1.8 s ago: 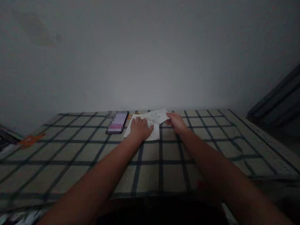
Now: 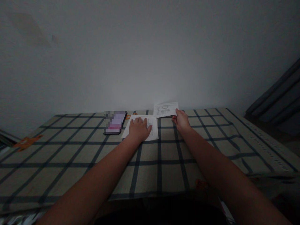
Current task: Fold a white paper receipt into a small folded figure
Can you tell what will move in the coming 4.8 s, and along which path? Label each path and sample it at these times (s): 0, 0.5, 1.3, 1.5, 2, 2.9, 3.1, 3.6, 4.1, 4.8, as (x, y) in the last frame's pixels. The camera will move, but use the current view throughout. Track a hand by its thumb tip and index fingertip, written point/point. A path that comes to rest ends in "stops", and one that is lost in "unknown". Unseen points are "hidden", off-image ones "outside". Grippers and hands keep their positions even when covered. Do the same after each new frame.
torn piece of white printed paper: (165, 109) (180, 105) (146, 111) (145, 112) (146, 119) (147, 116) (148, 117) stops
left hand: (152, 126)/(146, 119) (150, 125)/(144, 119) (148, 118)/(146, 113) (147, 117)/(147, 113) (143, 115)/(146, 110) (142, 113)/(147, 109) (144, 114)/(150, 111) (152, 121)/(150, 112) stops
right hand: (176, 109)/(175, 111) (184, 105)/(181, 109) (155, 120)/(154, 123) (157, 122)/(154, 124) (163, 120)/(158, 120) (158, 123)/(159, 122) (157, 122)/(158, 122) (156, 121)/(159, 118) (159, 119)/(159, 120) (158, 120)/(159, 122)

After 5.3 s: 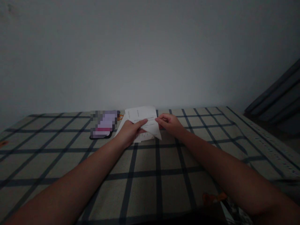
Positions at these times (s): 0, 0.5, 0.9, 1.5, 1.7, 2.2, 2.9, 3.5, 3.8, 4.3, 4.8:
torn piece of white printed paper: (143, 119) (143, 118) (143, 120) (145, 122) (145, 122) (148, 118) stops
left hand: (147, 121)/(146, 113) (147, 121)/(146, 114) (147, 121)/(146, 112) (148, 122)/(148, 116) (149, 123)/(149, 117) (145, 118)/(147, 118) (142, 116)/(144, 116) (136, 113)/(138, 114) (141, 114)/(143, 116) (148, 120)/(147, 122) (148, 120)/(148, 121)
right hand: (156, 120)/(157, 124) (156, 120)/(157, 123) (156, 121)/(158, 124) (158, 118)/(160, 123) (160, 116)/(160, 124) (158, 118)/(161, 124) (158, 117)/(161, 124) (158, 118)/(161, 125) (160, 116)/(162, 123) (161, 114)/(160, 123) (156, 122)/(160, 127)

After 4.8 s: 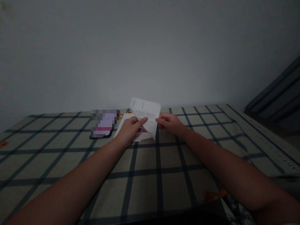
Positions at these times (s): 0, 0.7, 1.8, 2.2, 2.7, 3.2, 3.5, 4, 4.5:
torn piece of white printed paper: (147, 115) (149, 115) (151, 112) (152, 112) (157, 108) (160, 105) (162, 103) (161, 105) (154, 111)
left hand: (148, 119)/(148, 120) (150, 124)/(151, 124) (152, 125)/(153, 127) (153, 127)/(154, 128) (152, 124)/(154, 125) (151, 123)/(152, 127) stops
right hand: (156, 120)/(160, 126) (156, 119)/(160, 126) (158, 117)/(161, 125) (154, 121)/(159, 130) (157, 117)/(161, 125) (160, 113)/(163, 122) (162, 111)/(165, 119) (161, 112)/(164, 121) (156, 120)/(162, 128)

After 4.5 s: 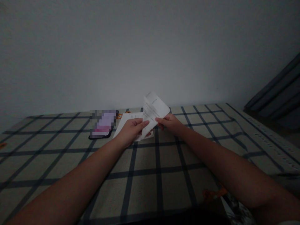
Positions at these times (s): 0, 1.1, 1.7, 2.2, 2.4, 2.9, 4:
torn piece of white printed paper: (153, 111) (148, 116) (151, 117) (150, 119) (150, 121) (149, 120) (155, 107)
left hand: (149, 123)/(151, 124) (148, 120)/(149, 123) (147, 118)/(148, 122) (144, 117)/(147, 118) (143, 116)/(145, 116) (140, 113)/(140, 115) (149, 121)/(153, 121)
right hand: (156, 119)/(162, 128) (156, 118)/(161, 127) (155, 121)/(162, 129) (154, 123)/(160, 130) (154, 124)/(160, 130) (154, 124)/(160, 130) (159, 114)/(164, 124)

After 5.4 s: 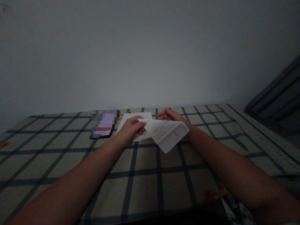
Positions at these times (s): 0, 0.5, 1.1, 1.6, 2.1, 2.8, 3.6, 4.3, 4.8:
torn piece of white printed paper: (166, 133) (160, 139) (149, 155) (149, 150) (149, 150) (148, 152) (157, 135) (157, 133) (155, 139)
left hand: (147, 124)/(145, 124) (148, 119)/(148, 125) (154, 130)/(154, 134) (153, 128)/(154, 132) (154, 129)/(154, 132) (154, 130)/(153, 134) (153, 131)/(155, 133) (153, 129)/(156, 133) (154, 131)/(155, 135)
right hand: (162, 108)/(159, 117) (156, 124)/(159, 128) (153, 124)/(155, 128) (154, 122)/(156, 124) (154, 122)/(157, 125) (156, 119)/(158, 125) (161, 112)/(161, 115) (159, 114)/(159, 117) (155, 119)/(159, 124)

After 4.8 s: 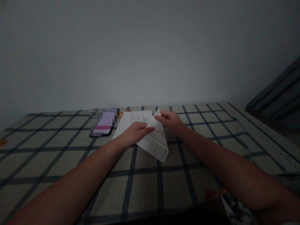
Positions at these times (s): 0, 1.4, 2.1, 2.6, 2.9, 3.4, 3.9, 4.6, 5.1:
torn piece of white printed paper: (155, 137) (153, 135) (154, 132) (154, 133) (153, 131) stops
left hand: (154, 129)/(155, 134) (152, 126)/(152, 131) (151, 125)/(151, 131) (151, 125)/(151, 131) (151, 124)/(151, 130) (151, 124)/(150, 130) (150, 123)/(150, 129) stops
right hand: (155, 117)/(159, 122) (157, 119)/(155, 121) (157, 119)/(154, 117) (157, 120)/(155, 120) (157, 120)/(154, 119) (157, 121)/(156, 120) stops

